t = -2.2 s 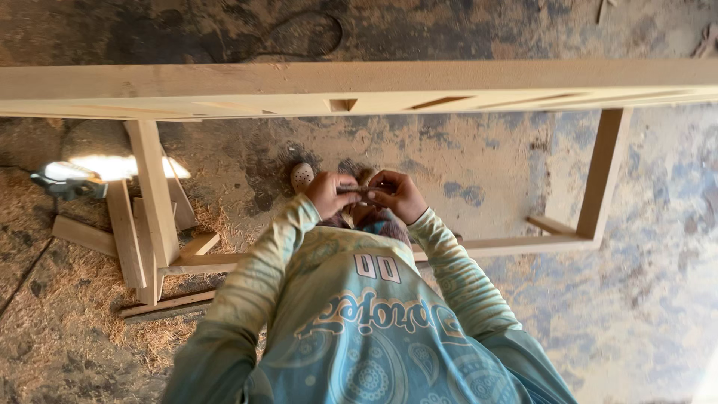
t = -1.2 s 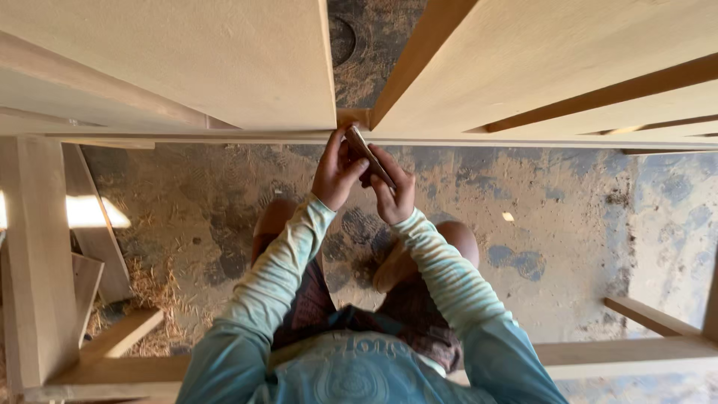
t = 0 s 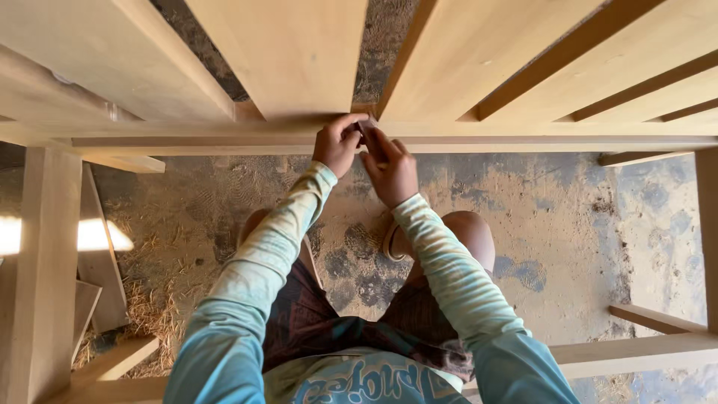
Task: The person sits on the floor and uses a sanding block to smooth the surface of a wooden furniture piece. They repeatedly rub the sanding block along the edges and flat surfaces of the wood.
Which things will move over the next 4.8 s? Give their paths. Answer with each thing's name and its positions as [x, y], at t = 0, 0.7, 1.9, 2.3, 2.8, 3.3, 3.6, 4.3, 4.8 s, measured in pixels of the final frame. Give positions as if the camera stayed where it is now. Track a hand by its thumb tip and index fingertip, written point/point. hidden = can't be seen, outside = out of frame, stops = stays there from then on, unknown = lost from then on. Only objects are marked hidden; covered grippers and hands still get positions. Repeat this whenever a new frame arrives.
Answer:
dark brown sanding block: [375, 141] [367, 128] [364, 109] [363, 119] [366, 97] [367, 111] [366, 102] [367, 98] [365, 115]
left hand: [354, 132]/[364, 117] [361, 142]/[362, 115] [360, 131]/[348, 95] [361, 134]/[346, 96] [359, 134]/[349, 96] [360, 134]/[353, 98] [361, 132]/[350, 92] stops
right hand: [363, 148]/[374, 117] [362, 137]/[379, 102] [360, 134]/[378, 103] [361, 137]/[374, 104] [361, 127]/[375, 96] [367, 128]/[382, 97] [364, 129]/[378, 94] [357, 131]/[376, 91] [367, 129]/[377, 90]

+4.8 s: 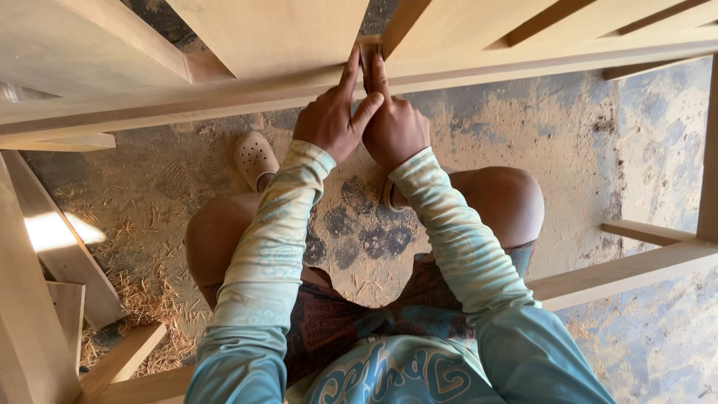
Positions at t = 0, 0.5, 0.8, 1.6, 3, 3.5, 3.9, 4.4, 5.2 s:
dark brown sanding block: [368, 70] [362, 37] [364, 42] [365, 63] [368, 60] [368, 44] [369, 40] [367, 70] [367, 36]
left hand: [377, 93]/[348, 38] [376, 89]/[349, 39] [373, 89]/[354, 47] [374, 85]/[349, 41] [355, 63]/[347, 82] [358, 95]/[344, 49] [356, 95]/[346, 45] [359, 95]/[349, 50] [354, 94]/[343, 46]
right hand: [371, 87]/[381, 33] [359, 85]/[376, 28] [360, 88]/[375, 32] [353, 91]/[377, 39] [384, 97]/[385, 44] [378, 92]/[383, 34] [376, 89]/[381, 34] [365, 86]/[373, 25] [375, 80]/[383, 24]

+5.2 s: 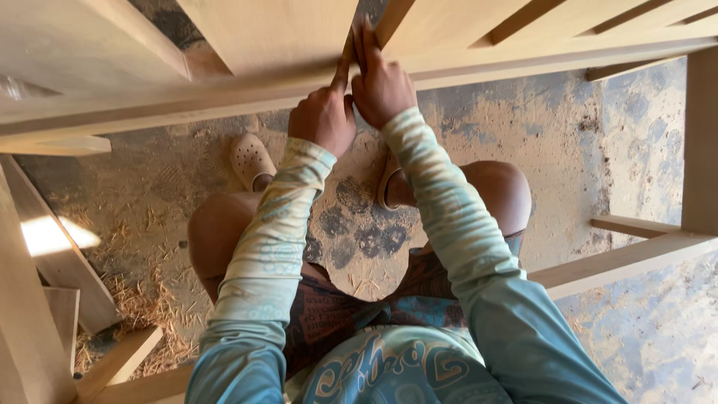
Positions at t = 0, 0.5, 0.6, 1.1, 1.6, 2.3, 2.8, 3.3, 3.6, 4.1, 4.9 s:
dark brown sanding block: [360, 47] [360, 60] [358, 76] [357, 62] [355, 74] [359, 77] [369, 103] [361, 97] [360, 84] [349, 54] [349, 82]
left hand: [348, 101]/[337, 56] [349, 103]/[341, 56] [348, 98]/[338, 56] [334, 98]/[335, 93] [332, 92]/[333, 82] [333, 95]/[334, 88] [346, 105]/[354, 114] [343, 94]/[346, 105] [334, 97]/[330, 104] [326, 94]/[331, 99] [323, 92]/[330, 94]
right hand: [368, 88]/[375, 36] [371, 93]/[364, 37] [367, 101]/[370, 42] [367, 100]/[371, 43] [348, 92]/[363, 36] [369, 99]/[367, 36] [380, 132]/[365, 124] [352, 127]/[363, 74] [359, 111]/[360, 56] [344, 93]/[348, 46] [349, 94]/[341, 54]

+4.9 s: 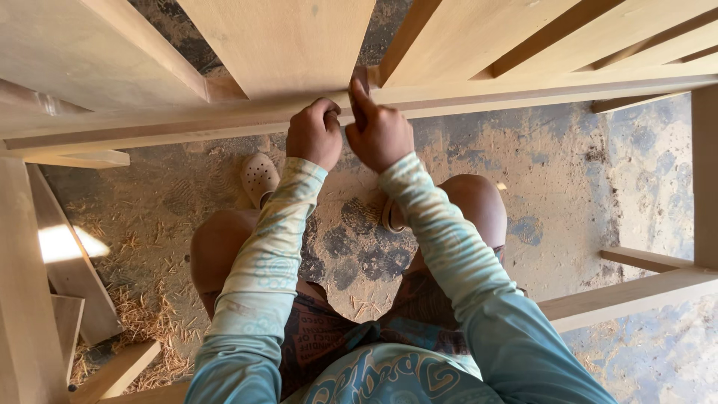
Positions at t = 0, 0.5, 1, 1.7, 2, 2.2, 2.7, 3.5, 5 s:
right hand: [358, 110]/[352, 73] [363, 112]/[362, 71] [371, 124]/[358, 64] [369, 130]/[353, 70] [368, 131]/[354, 79] [366, 127]/[353, 76] [368, 126]/[356, 70] [364, 122]/[354, 67] [355, 121]/[341, 70]

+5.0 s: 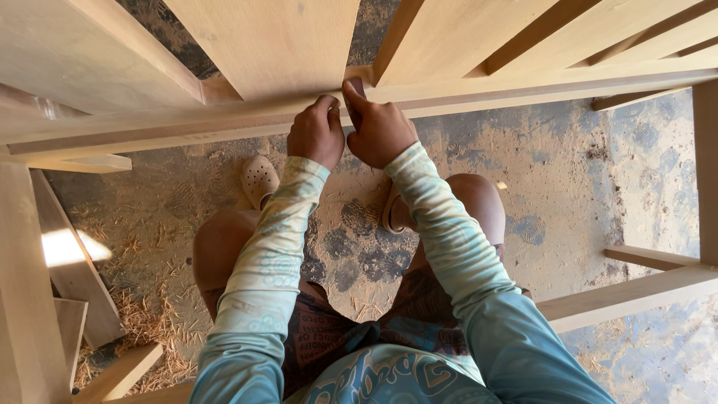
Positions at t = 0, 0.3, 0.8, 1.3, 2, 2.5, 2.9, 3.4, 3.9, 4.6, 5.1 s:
dark brown sanding block: [355, 103] [357, 104] [355, 100] [350, 88] [352, 103] [350, 83] [353, 105] [351, 81] [351, 80] [354, 101] [358, 102]
right hand: [351, 122]/[335, 72] [356, 122]/[335, 71] [355, 128]/[339, 76] [356, 126]/[346, 71] [355, 125]/[341, 73] [348, 113]/[345, 62] [352, 126]/[337, 64] [356, 119]/[352, 61] [359, 121]/[348, 66] [362, 122]/[346, 67] [363, 116]/[348, 54]

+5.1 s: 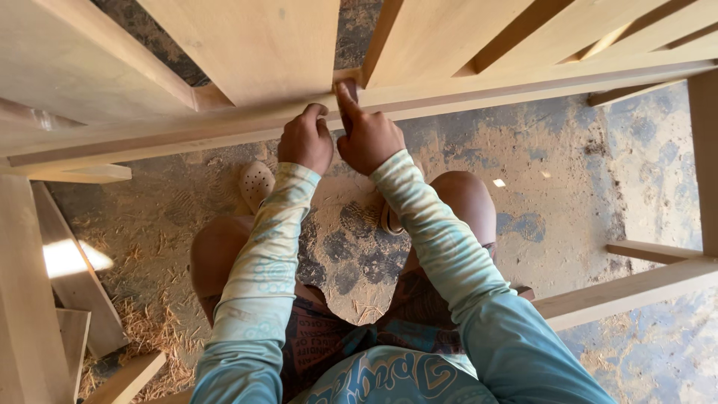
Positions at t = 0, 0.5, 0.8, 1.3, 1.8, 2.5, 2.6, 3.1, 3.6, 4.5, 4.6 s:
dark brown sanding block: [347, 105] [347, 80] [392, 172] [440, 162] [441, 104] [451, 72] [444, 69] [433, 86] [424, 103] [422, 97] [420, 91]
left hand: [320, 115]/[322, 108] [318, 113]/[322, 108] [333, 107]/[335, 99] [336, 116]/[327, 127] [370, 103]/[363, 92] [435, 97]/[438, 81] [430, 99]/[428, 83] [413, 98]/[420, 93] [407, 102]/[406, 95] [405, 88]/[409, 92] [404, 89]/[410, 91]
right hand: [352, 119]/[335, 59] [348, 115]/[348, 57] [394, 192]/[372, 156] [435, 178]/[429, 134] [435, 129]/[447, 84] [434, 97]/[452, 50] [431, 94]/[448, 48] [430, 112]/[438, 65] [417, 128]/[421, 83] [418, 113]/[419, 79] [420, 110]/[413, 90]

